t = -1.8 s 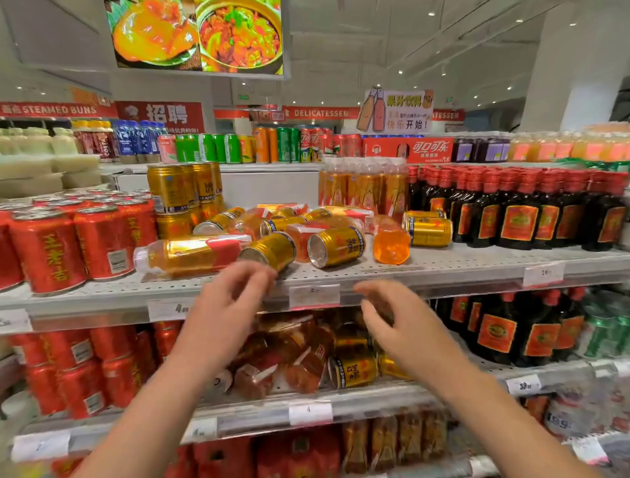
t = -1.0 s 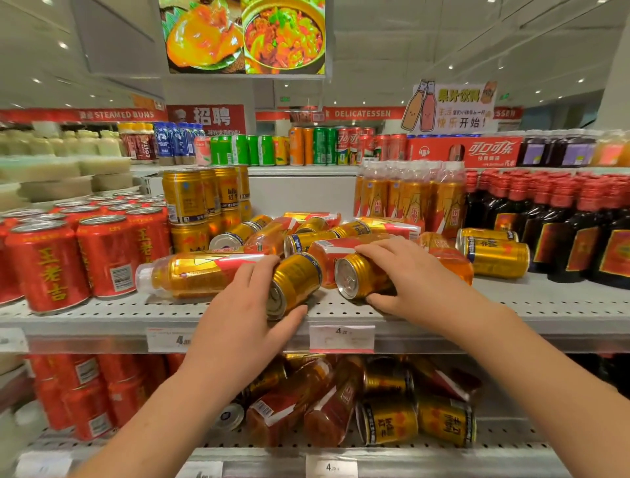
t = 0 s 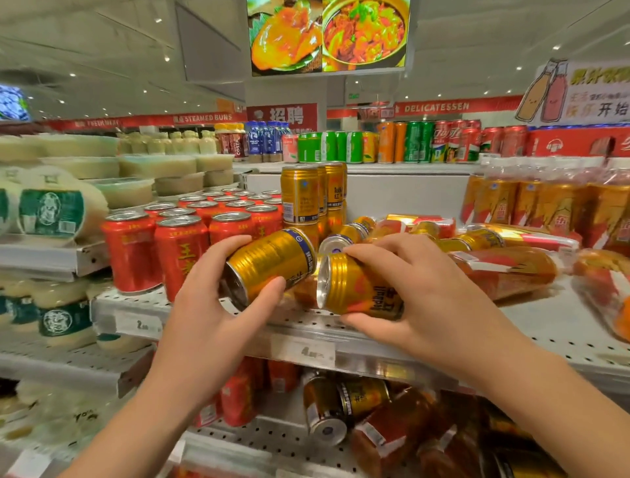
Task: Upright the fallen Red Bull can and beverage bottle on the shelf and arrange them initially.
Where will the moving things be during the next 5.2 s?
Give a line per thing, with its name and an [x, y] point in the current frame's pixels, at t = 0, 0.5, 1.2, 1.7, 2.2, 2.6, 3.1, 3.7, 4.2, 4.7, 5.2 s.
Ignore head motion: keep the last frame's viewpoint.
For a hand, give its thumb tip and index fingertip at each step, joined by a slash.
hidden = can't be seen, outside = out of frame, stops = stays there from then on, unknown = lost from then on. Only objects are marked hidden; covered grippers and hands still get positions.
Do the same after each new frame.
gold Red Bull can: [270, 266] [260, 294] [292, 296] [289, 302] [286, 304] [286, 303] [289, 299] [312, 281] hidden hidden hidden
gold Red Bull can: [360, 286] [342, 302] [337, 298] [350, 298] [350, 300] [349, 299] [351, 298] [359, 278] [366, 273] [373, 269] [373, 269]
orange energy drink bottle: [305, 291] [305, 291] [305, 291] [332, 260] [343, 260] [349, 259] [342, 254] [412, 204] [451, 201] outside outside
left hand: [279, 288]/[254, 241] [270, 317]/[260, 268] [321, 319]/[323, 261] [324, 310]/[326, 261] [322, 310]/[325, 260] [321, 310]/[325, 261] [324, 310]/[327, 258] [343, 290]/[338, 248] [368, 276]/[359, 249] outside/[623, 289] outside
right hand: [349, 322]/[348, 253] [323, 331]/[330, 265] [338, 295]/[323, 253] [335, 255]/[340, 250] [319, 262]/[323, 256] [325, 261]/[335, 244] [316, 262]/[339, 255] [387, 204]/[408, 172] [424, 201]/[441, 162] outside outside

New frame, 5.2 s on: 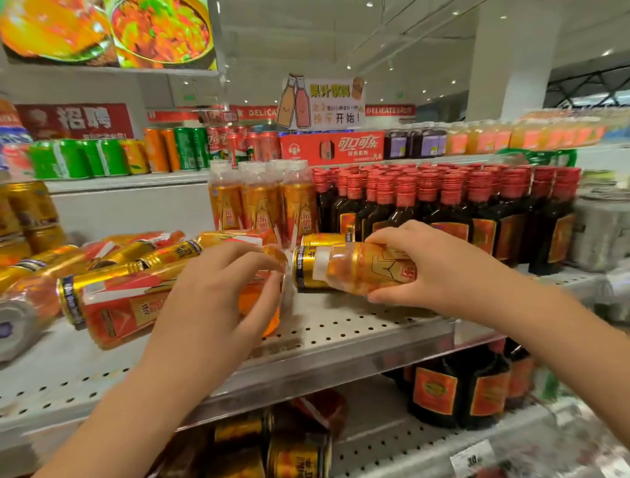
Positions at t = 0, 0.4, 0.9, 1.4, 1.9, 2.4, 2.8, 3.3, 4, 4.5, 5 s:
orange energy drink bottle: [379, 270] [377, 289] stops
gold Red Bull can: [313, 268] [313, 268] [313, 268] [313, 268] [329, 261] [298, 238] [221, 234] [101, 273] outside outside outside
gold Red Bull can: [323, 240] [323, 240] [323, 240] [323, 240] [321, 243] [320, 246] [319, 247] [241, 206] [23, 310] [14, 346] [82, 347]
orange energy drink bottle: [262, 301] [262, 301] [255, 293] [252, 287] [240, 291] stops
left hand: [276, 275]/[281, 273] [280, 292]/[274, 268] [279, 315]/[255, 254] [267, 303]/[253, 257] [316, 270]/[316, 232] [288, 249]/[294, 212] [218, 249]/[216, 205] [91, 299]/[83, 243] outside outside outside
right hand: [365, 301]/[360, 243] [361, 318]/[351, 255] [291, 276]/[293, 251] [303, 227]/[301, 209] [315, 236]/[308, 216] [305, 224]/[310, 217] [310, 266]/[305, 234] [231, 233]/[216, 184] outside outside [12, 410]/[20, 324]

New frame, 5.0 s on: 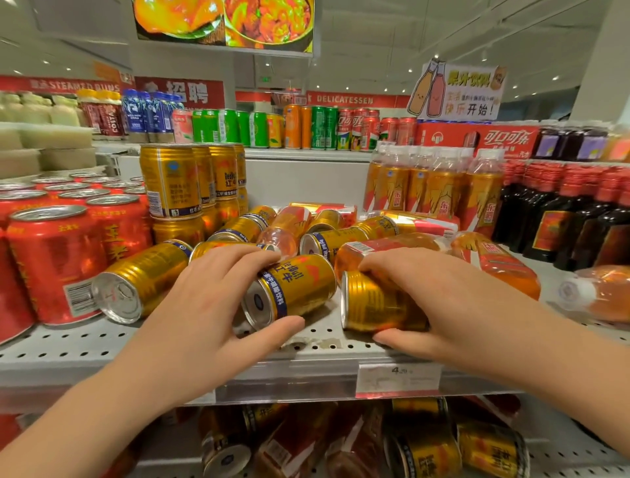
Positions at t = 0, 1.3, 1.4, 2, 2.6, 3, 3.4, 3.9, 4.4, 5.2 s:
gold Red Bull can: [384, 301] [370, 301] [367, 300] [368, 292] [381, 295] stops
orange energy drink bottle: [384, 250] [407, 237] [417, 223] [537, 194] [538, 246] [518, 263] [564, 267] hidden hidden hidden
orange energy drink bottle: [285, 230] [285, 230] [285, 230] [285, 230] [285, 230] [285, 230] [285, 230] [285, 230] [285, 230] [280, 245]
left hand: [299, 323]/[283, 259] [428, 244]/[405, 216] [439, 225]/[418, 199] [556, 164]/[510, 174] [547, 214]/[503, 229] [521, 229]/[490, 224] [452, 187]/[433, 188] [293, 213]/[283, 196] [295, 208]/[275, 212] [316, 237]/[291, 216]
right hand: [374, 344]/[354, 270] [414, 328]/[426, 255] [407, 324]/[411, 255] [452, 303]/[432, 258] [595, 220]/[581, 205] [556, 228]/[543, 220] [509, 219]/[488, 194] [396, 221]/[381, 197] [398, 243]/[391, 213] [399, 253]/[380, 206]

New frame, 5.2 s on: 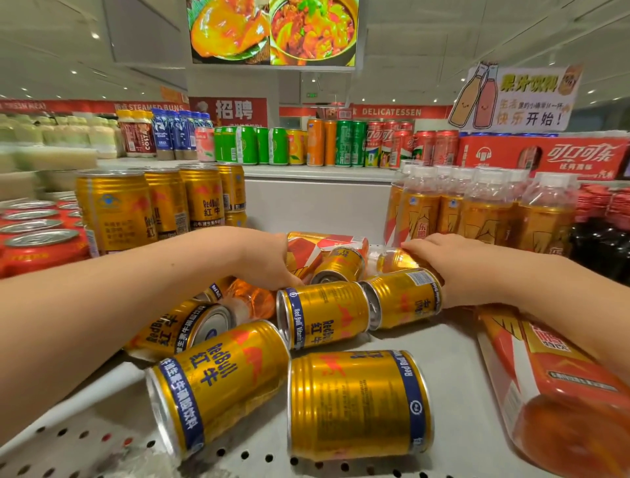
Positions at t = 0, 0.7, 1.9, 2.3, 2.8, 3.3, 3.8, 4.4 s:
orange energy drink bottle: [258, 291] [268, 290] [260, 281] [269, 249] [242, 242] [242, 242] [253, 233] [282, 235]
gold Red Bull can: [402, 297] [398, 291] [386, 295] [386, 293] [355, 285] [352, 275] [356, 291] [357, 277]
gold Red Bull can: [323, 314] [323, 314] [316, 322] [278, 302] stops
gold Red Bull can: [338, 267] [344, 275] [329, 277] [329, 277] [329, 277] [298, 263] [295, 269] [295, 269]
left hand: [307, 282]/[283, 251] [370, 259]/[334, 261] [292, 296]/[263, 276] [289, 259]/[268, 238] [259, 250]/[242, 226] [256, 251]/[241, 222] [263, 246]/[245, 207] [290, 251]/[275, 211]
right hand: [415, 310]/[395, 243] [387, 322]/[381, 272] [363, 328]/[343, 250] [365, 324]/[350, 248] [333, 315]/[304, 247] [309, 293]/[295, 243] [308, 259]/[300, 245] [368, 269]/[367, 248]

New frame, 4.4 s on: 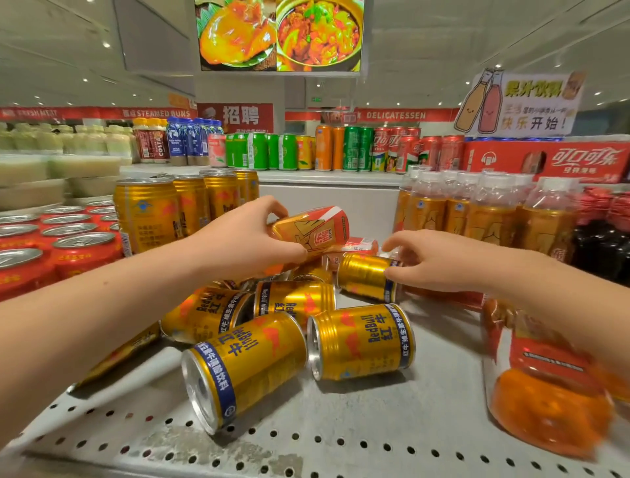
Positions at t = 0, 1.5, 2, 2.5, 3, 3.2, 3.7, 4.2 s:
orange energy drink bottle: [300, 237] [548, 281] [555, 322] [562, 340] stops
orange energy drink bottle: [354, 248] [354, 248] [354, 248] [354, 248] [354, 248] [345, 246] [344, 230] [429, 194]
left hand: [308, 251]/[292, 215] [609, 259]/[553, 258] [614, 323]/[547, 289] [617, 301]/[554, 285] [335, 240]/[342, 221] [337, 261]/[347, 233] [344, 248]/[349, 214] [417, 232]/[417, 161]
right hand: [380, 269]/[378, 250] [620, 292]/[588, 261] outside/[591, 282] [577, 265]/[555, 252] [450, 254]/[442, 228] [436, 272]/[429, 241] [438, 272]/[430, 242] [412, 267]/[399, 244]

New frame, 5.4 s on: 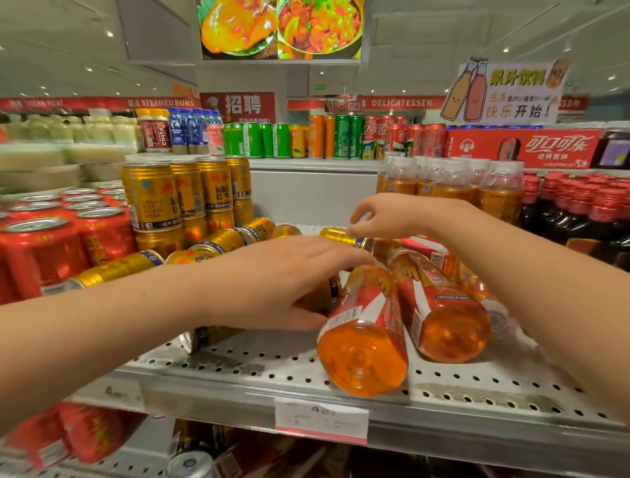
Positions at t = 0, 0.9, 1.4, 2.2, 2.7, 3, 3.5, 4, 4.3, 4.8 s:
gold Red Bull can: [209, 337] [209, 337] [199, 327] [178, 305] [148, 302] [126, 299] stops
gold Red Bull can: [320, 294] [295, 294] [247, 301] [214, 297] stops
orange energy drink bottle: [364, 328] [364, 328] [364, 328] [364, 328] [364, 328] [364, 328] [340, 310] [356, 316] [359, 310] [352, 314]
gold Red Bull can: [345, 239] [321, 225] [308, 220] [220, 262] [130, 350] [162, 346] [193, 344] [240, 338] [237, 331] [238, 331]
left hand: [333, 321]/[369, 260] [295, 318]/[305, 261] [243, 325]/[261, 264] [145, 274]/[172, 255] [130, 368]/[146, 301] [159, 363]/[175, 306] [183, 382]/[192, 303] [227, 372]/[232, 291] [218, 365]/[225, 295] [213, 361]/[215, 286]
right hand: [343, 231]/[350, 223] [318, 237]/[319, 202] [303, 232]/[309, 193] [219, 296]/[238, 221] [132, 392]/[133, 310] [176, 364]/[215, 278] [292, 341]/[318, 279] [317, 360]/[330, 296] [345, 345]/[353, 300] [340, 350]/[357, 298]

